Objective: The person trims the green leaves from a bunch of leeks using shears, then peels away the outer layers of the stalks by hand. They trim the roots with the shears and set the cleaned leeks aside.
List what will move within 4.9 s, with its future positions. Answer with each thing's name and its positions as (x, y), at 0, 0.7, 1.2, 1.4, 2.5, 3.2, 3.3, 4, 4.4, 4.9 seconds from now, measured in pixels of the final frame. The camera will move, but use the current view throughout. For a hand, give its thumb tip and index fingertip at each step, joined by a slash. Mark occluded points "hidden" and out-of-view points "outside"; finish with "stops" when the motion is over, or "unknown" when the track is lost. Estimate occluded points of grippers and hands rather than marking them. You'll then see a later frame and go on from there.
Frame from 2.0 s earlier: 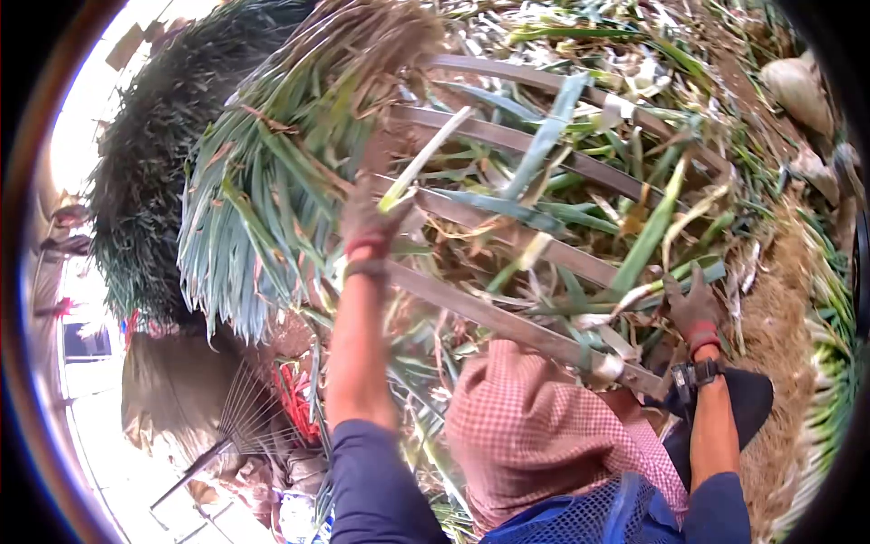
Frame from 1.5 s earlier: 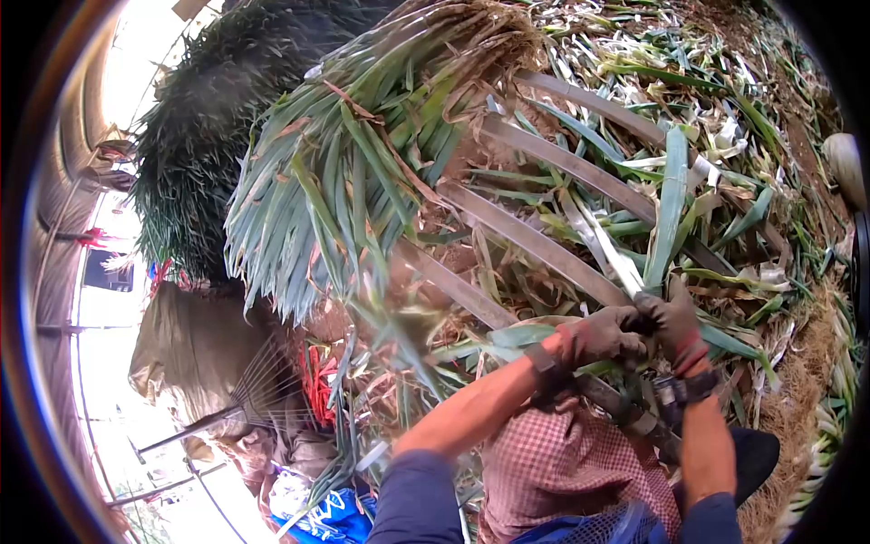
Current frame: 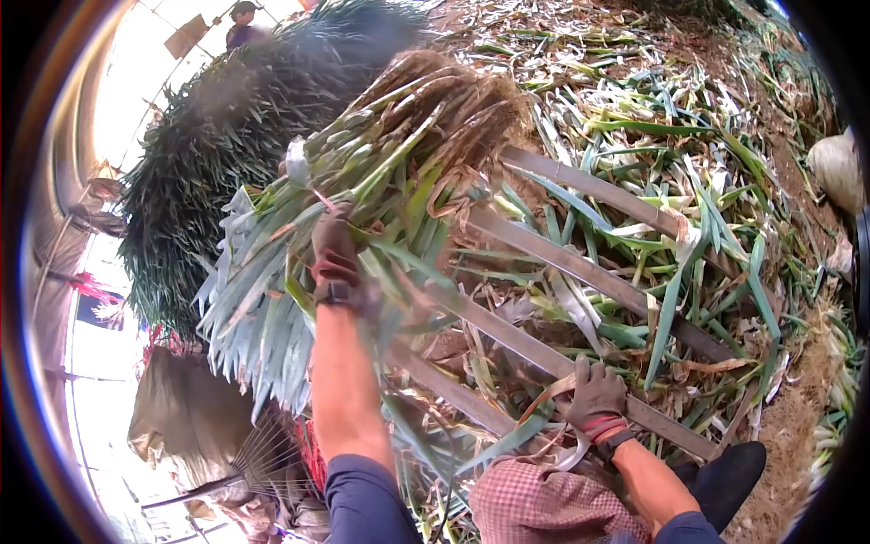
bundle of unpeeled leeks: (360, 177) (574, 360) (672, 435) (682, 401) (651, 366) (645, 366) (644, 362) (657, 375) (664, 393) (661, 418)
long knife with wooden handle: hidden hidden hidden hidden hidden (685, 474) (696, 463) (738, 471) (804, 431) (755, 518)
left hand: (346, 194)/(353, 199) (664, 419)/(650, 423) (669, 476)/(672, 461) (643, 451)/(643, 454) (613, 450)/(615, 446) (600, 449)/(606, 441) (601, 450)/(606, 442) (615, 456)/(615, 440) (622, 456)/(623, 450) (601, 451)/(616, 449)
right hand: (560, 395)/(583, 353) (600, 428)/(607, 395) (696, 541)/(703, 518) unknown

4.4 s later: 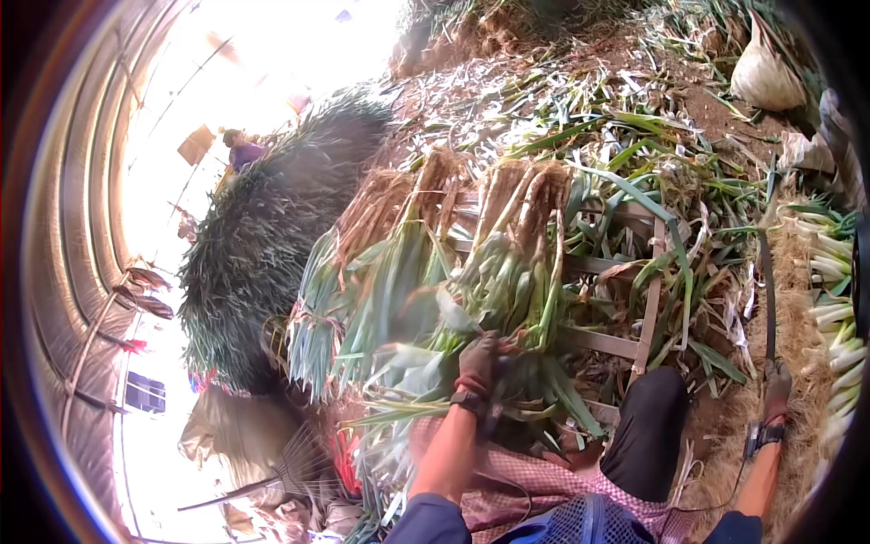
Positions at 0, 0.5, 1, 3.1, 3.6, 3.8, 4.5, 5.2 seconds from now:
bundle of unpeeled leeks: (503, 279) (501, 280) (511, 282) (507, 299) (503, 299) (500, 293) (505, 285) (505, 285)
long knife with wooden handle: (769, 299) (610, 336) (536, 412) (747, 367) hidden hidden hidden hidden
black air gun with metal nozzle: (677, 405) (677, 405) (677, 405) (677, 405) (677, 405) (685, 402) (753, 316) (597, 360)
left hand: (493, 331)/(501, 333) (463, 320)/(474, 318) (470, 324)/(474, 328) (496, 346)/(495, 347) (496, 338)/(495, 343) (497, 340)/(498, 345) (547, 339)/(547, 342) (567, 325)/(565, 324)
right hand: (772, 355)/(768, 364) (634, 420)/(630, 405) (563, 466)/(561, 456) (775, 363)/(774, 362) (699, 412)/(706, 407) (680, 416)/(689, 417) (753, 336)/(743, 330) (601, 391)/(619, 344)

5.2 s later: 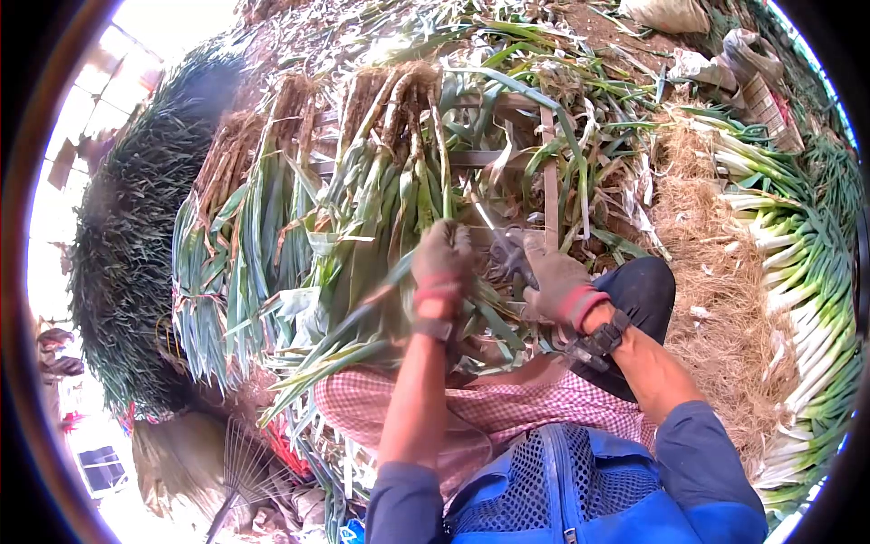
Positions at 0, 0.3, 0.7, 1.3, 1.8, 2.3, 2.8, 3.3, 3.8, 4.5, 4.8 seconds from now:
black air gun with metal nozzle: (511, 256) (492, 227) (461, 141) (506, 267) (497, 251) (487, 229) (450, 152) (499, 226) (486, 249) (442, 152) (441, 140)
single thin leek: (444, 177) (444, 167) (443, 160) (449, 188) (447, 188) (445, 187) (445, 183) (469, 198) (526, 214) stops
single leek: hidden hidden hidden hidden hidden hidden hidden hidden (427, 176) (421, 163) (421, 160)
left hand: (465, 224)/(462, 224) (454, 216)/(443, 209) (447, 213)/(441, 214) (473, 232)/(460, 237) (469, 239)/(462, 237) (467, 238)/(460, 236) (467, 241)/(461, 235) (498, 268)/(489, 266) (486, 269)/(481, 265) (450, 211)/(420, 202) (449, 210)/(421, 198)
right hand: (524, 291)/(530, 236) (508, 254)/(511, 204) (471, 159)/(479, 127) (528, 304)/(516, 252) (518, 281)/(504, 230) (504, 252)/(493, 203) (467, 169)/(459, 135) (515, 246)/(505, 197) (507, 271)/(495, 217) (457, 161)/(446, 127) (455, 149)/(446, 121)

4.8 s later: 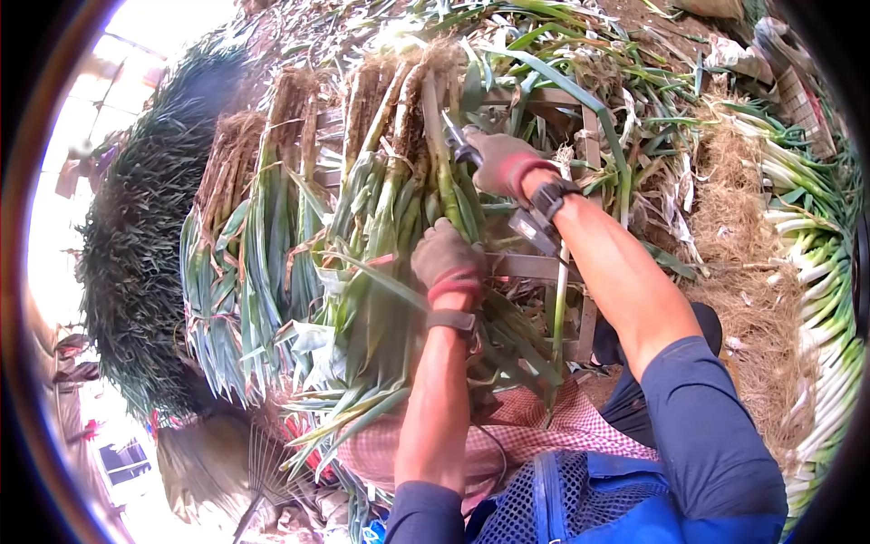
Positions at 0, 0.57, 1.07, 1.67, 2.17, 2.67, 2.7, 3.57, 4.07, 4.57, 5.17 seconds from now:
black air gun with metal nozzle: (466, 151) (544, 321) (513, 241) (540, 243) (582, 284) (546, 271) (543, 266) (505, 242) (481, 143) (525, 219) (566, 326)
single leek: (443, 184) (470, 220) (481, 242) (503, 244) (612, 250) (575, 226) stops
single thin leek: hidden hidden hidden hidden (469, 192) (466, 186) (464, 183) (466, 195) (466, 179) (482, 212) (561, 260)
left hand: (478, 241)/(445, 226) (503, 282)/(469, 267) (519, 301)/(499, 276) (544, 320)/(519, 285) (618, 366)/(610, 349) (473, 213)/(455, 196) (469, 204)/(450, 187) (482, 223)/(464, 222) (481, 207)/(466, 211) (501, 266)/(502, 258) (563, 355)/(545, 350)
right hand: (484, 166)/(472, 128) (566, 357)/(550, 296) (530, 269)/(518, 209) (558, 276)/(545, 214) (594, 316)/(587, 251) (562, 307)/(558, 239) (557, 306)/(552, 238) (522, 271)/(516, 213) (492, 162)/(486, 121) (543, 247)/(530, 192) (576, 362)/(574, 295)

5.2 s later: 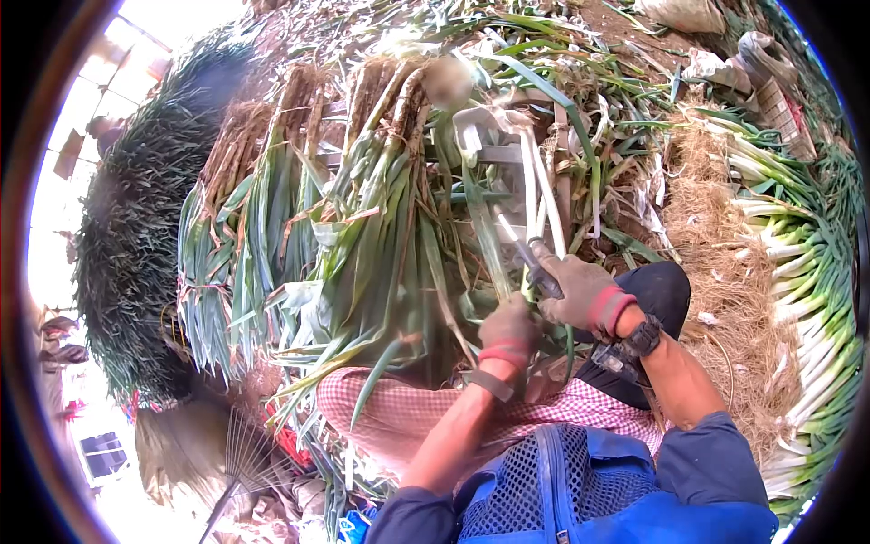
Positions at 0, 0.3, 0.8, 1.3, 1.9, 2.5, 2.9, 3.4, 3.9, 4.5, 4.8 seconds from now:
black air gun with metal nozzle: (534, 269) (525, 247) (449, 218) (430, 157) (449, 164) (517, 252) (512, 247) (494, 160) (510, 185) (546, 282) (523, 290)
single thin leek: (531, 224) (546, 196) stops
single thick leek: hidden (397, 164) (394, 156) (386, 162) (403, 163) (474, 188) (473, 184) (472, 172) (478, 169) (481, 201) (476, 203)
left hand: (535, 309)/(518, 306) (520, 294)/(508, 279) (386, 194)/(376, 187) (385, 201)/(366, 188) (410, 207)/(381, 204) (485, 251)/(469, 229) (488, 249)/(468, 234) (495, 233)/(469, 210) (494, 222)/(472, 210) (498, 252)/(462, 234) (485, 247)/(453, 235)
right hand: (545, 302)/(541, 243) (533, 279)/(530, 225) (458, 250)/(452, 195) (434, 178)/(435, 139) (453, 183)/(454, 142) (524, 280)/(521, 227) (520, 274)/(513, 223) (505, 177)/(496, 139) (518, 204)/(511, 163) (555, 316)/(547, 259) (539, 320)/(528, 266)

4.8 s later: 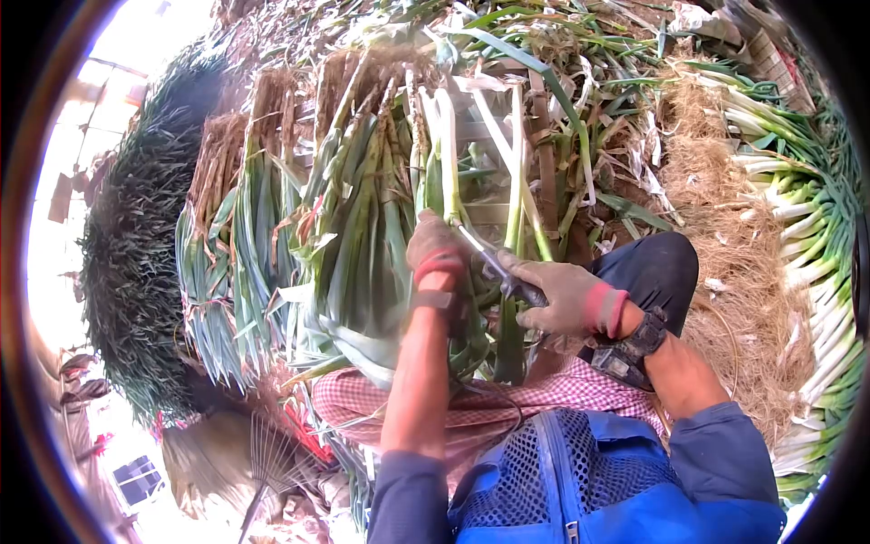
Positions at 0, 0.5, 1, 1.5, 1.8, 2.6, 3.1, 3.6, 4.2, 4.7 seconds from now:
black air gun with metal nozzle: (504, 276) (496, 278) (482, 186) (498, 249) (567, 257) (464, 213) (431, 113) (483, 230) (510, 254) (490, 241)
single thick leek: (450, 188) (447, 189) (450, 196) (441, 148) (439, 66) (481, 166) stops
single leek: (417, 166) (417, 166) (417, 166) hidden hidden (417, 152) (418, 147) (428, 159) (437, 171) (432, 171)
left hand: (465, 232)/(431, 222) (465, 235)/(429, 224) (470, 236)/(432, 226) (460, 167)/(450, 162) (464, 93)/(454, 91) (432, 193)/(415, 189) (442, 185)/(418, 185) (448, 201)/(433, 206) (455, 213)/(440, 217) (448, 213)/(433, 217)
right hand: (523, 307)/(508, 250) (516, 307)/(500, 248) (492, 208)/(482, 160) (524, 281)/(499, 226) (568, 293)/(564, 222) (483, 230)/(464, 185) (444, 123)/(433, 92) (511, 252)/(485, 198) (530, 286)/(507, 226) (514, 269)/(490, 213)

